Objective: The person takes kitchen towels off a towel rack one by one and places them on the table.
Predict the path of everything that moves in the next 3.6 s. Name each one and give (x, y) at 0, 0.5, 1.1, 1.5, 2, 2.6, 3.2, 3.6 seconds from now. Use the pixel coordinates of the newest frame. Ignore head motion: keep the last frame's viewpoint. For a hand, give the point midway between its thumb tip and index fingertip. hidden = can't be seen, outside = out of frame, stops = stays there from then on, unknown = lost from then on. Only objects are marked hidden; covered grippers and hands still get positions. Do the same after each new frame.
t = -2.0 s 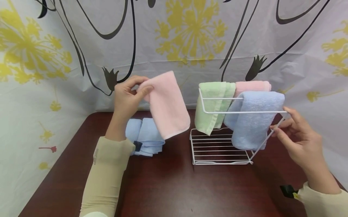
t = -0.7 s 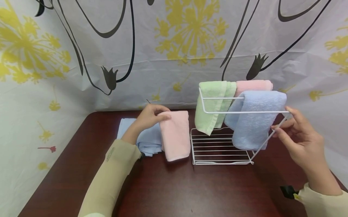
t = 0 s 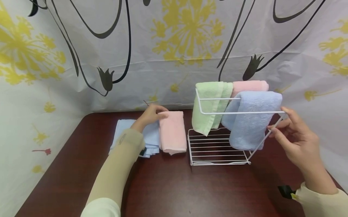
left hand: (171, 113) (169, 116) (168, 116) (169, 110) (178, 96) (207, 81) (243, 91) (253, 94)

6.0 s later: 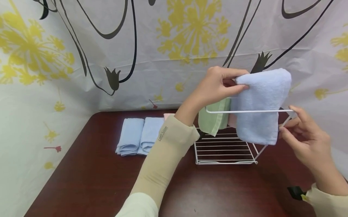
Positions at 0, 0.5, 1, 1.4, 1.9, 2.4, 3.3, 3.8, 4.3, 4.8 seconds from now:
light blue towel: (260, 105) (252, 103) (240, 102) (228, 99) (214, 89) (194, 85) (145, 113) (138, 133) (127, 160) (118, 181)
left hand: (252, 84) (237, 86) (220, 86) (206, 84) (187, 81) (167, 80) (127, 90) (120, 114) (114, 137) (114, 150)

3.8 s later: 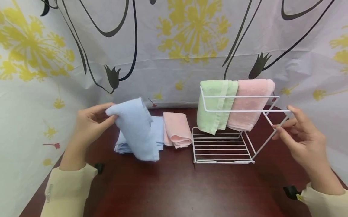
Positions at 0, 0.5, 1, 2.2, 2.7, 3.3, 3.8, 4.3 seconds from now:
light blue towel: (137, 128) (126, 155) (117, 177) (116, 171) (113, 169) stops
left hand: (119, 112) (113, 134) (113, 148) (123, 144) (130, 123) (164, 102) (191, 91) (204, 83)

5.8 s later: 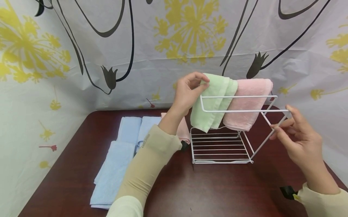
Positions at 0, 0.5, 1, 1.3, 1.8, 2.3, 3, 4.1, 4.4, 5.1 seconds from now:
light green towel: (213, 101) (217, 91) (210, 73) (202, 70) (183, 59) (167, 64) (152, 83) (149, 133) (147, 143) (147, 162)
left hand: (213, 82) (213, 76) (197, 63) (190, 63) (169, 57) (158, 61) (142, 77) (144, 120) (145, 129) (149, 147)

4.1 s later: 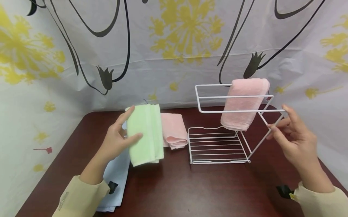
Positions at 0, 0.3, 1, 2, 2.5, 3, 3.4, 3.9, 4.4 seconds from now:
light green towel: (145, 134) (144, 145) (144, 164) (141, 172) stops
left hand: (140, 121) (142, 130) (146, 148) (142, 155) (138, 159) (138, 160) (137, 154) (141, 131) (159, 102)

